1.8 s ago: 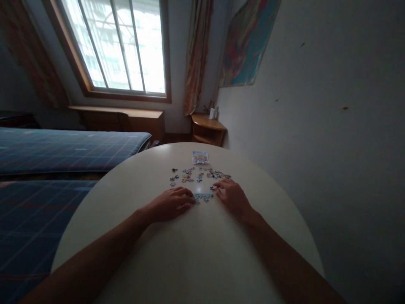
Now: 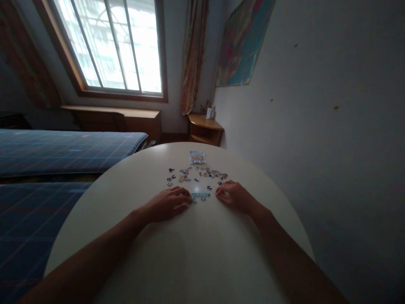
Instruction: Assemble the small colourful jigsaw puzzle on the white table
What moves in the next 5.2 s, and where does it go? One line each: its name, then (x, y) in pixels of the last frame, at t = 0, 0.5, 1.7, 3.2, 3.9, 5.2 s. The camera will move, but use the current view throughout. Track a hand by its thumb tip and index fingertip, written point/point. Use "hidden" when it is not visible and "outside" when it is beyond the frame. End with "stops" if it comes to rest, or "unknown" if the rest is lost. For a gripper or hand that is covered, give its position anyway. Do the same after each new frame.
small blue and white jigsaw piece: (217, 195) (217, 200) (203, 205) (198, 201) (196, 200) hidden
left hand: (185, 207)/(193, 204) (186, 207)/(193, 202) (186, 207)/(195, 204) (186, 207)/(195, 203) (186, 207)/(195, 204) (188, 182)/(191, 180)
right hand: (218, 196)/(217, 197) (217, 204)/(216, 199) (206, 208)/(203, 202) (201, 205)/(197, 200) (201, 207)/(196, 206) (200, 212)/(197, 207)

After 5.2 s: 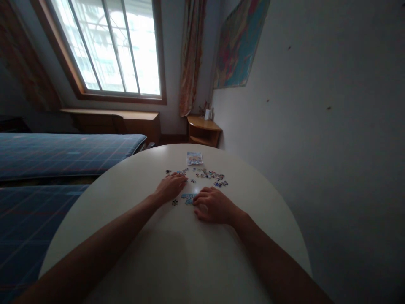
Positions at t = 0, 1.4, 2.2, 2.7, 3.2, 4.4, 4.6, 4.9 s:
small multicoloured jigsaw piece: (185, 181) (194, 193) (194, 195) (198, 201) (197, 203) hidden hidden hidden
left hand: (185, 183)/(188, 181) (194, 196)/(189, 189) (195, 196)/(192, 193) (192, 206)/(197, 207) (192, 208)/(197, 210) (193, 209)/(199, 208) stops
right hand: (196, 213)/(193, 208) (197, 198)/(196, 196) (193, 202)/(192, 194) (204, 203)/(201, 201) (200, 206)/(198, 206) (203, 206)/(197, 200) stops

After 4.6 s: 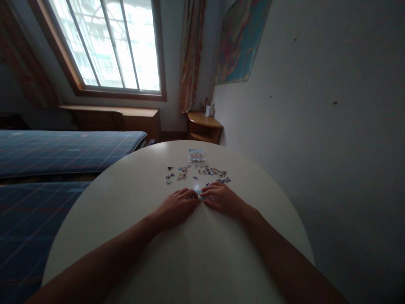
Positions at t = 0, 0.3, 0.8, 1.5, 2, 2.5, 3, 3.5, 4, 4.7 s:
left hand: (195, 205)/(201, 204) (196, 205)/(203, 204) (197, 208)/(204, 204) (194, 205)/(197, 201) (195, 204)/(198, 202) (195, 204)/(198, 202) (195, 204)/(198, 203) (182, 187)/(185, 178) (180, 186)/(180, 177) (178, 187)/(181, 183)

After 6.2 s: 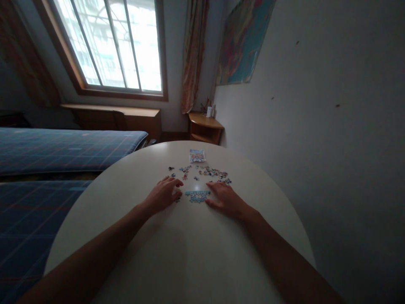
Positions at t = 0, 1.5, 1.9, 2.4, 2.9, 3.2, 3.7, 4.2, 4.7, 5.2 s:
yellowish jigsaw piece: (177, 187) (178, 191) (186, 192) (196, 202) (193, 200) (193, 201) stops
left hand: (180, 192)/(182, 187) (177, 192)/(176, 190) (184, 192)/(181, 192) (193, 199)/(193, 201) (185, 198)/(188, 194) (186, 199)/(189, 195) (188, 201)/(191, 200) (188, 201)/(192, 201) (181, 200)/(183, 195) (176, 202)/(177, 198)
right hand: (207, 201)/(205, 184) (207, 201)/(204, 191) (207, 199)/(205, 191) (199, 206)/(198, 200) (198, 204)/(197, 200) (197, 206)/(196, 200) (195, 205)/(195, 202) (197, 206)/(195, 203) (199, 209)/(193, 199) (200, 210)/(194, 202)

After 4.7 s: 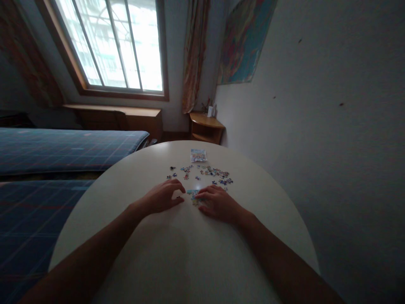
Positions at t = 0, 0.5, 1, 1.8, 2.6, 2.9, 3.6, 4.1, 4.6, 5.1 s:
dark patterned jigsaw piece: hidden (179, 199) (186, 202) (190, 206) (190, 210) stops
left hand: (183, 199)/(184, 195) (177, 201)/(178, 197) (185, 204)/(185, 201) (188, 207)/(188, 204) (190, 214)/(191, 211) (189, 206)/(190, 206) (167, 184)/(168, 183) (168, 182)/(169, 182) (165, 180)/(167, 180) (168, 184)/(167, 183)
right hand: (201, 208)/(195, 199) (201, 209)/(196, 202) (201, 209)/(196, 201) (201, 209)/(196, 201) (201, 209)/(195, 200) (203, 207)/(197, 196) (225, 188)/(222, 185) (225, 187)/(222, 185) stops

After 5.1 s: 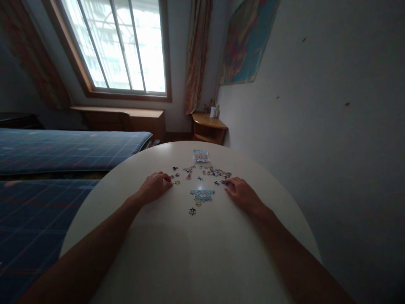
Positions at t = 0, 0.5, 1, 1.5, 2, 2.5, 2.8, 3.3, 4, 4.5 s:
light blue jigsaw piece: (172, 182) (172, 182) (172, 183) (172, 184) (183, 190) (197, 193) (199, 193) (200, 192) (193, 192) (194, 193)
left hand: (171, 183)/(170, 183) (170, 184)/(170, 183) (169, 186)/(171, 183) (169, 188)/(170, 186) (181, 190)/(182, 192) (198, 197)/(196, 199) (197, 194)/(198, 190) (198, 193)/(199, 193) (188, 192)/(191, 191) (188, 193)/(192, 192)
right hand: (227, 188)/(224, 182) (219, 191)/(215, 185) (212, 196)/(207, 190) (211, 197)/(206, 191) (212, 197)/(207, 195) (201, 202)/(196, 194) (202, 197)/(201, 193) (201, 196)/(204, 194) (200, 204)/(196, 194) (200, 205)/(196, 198)

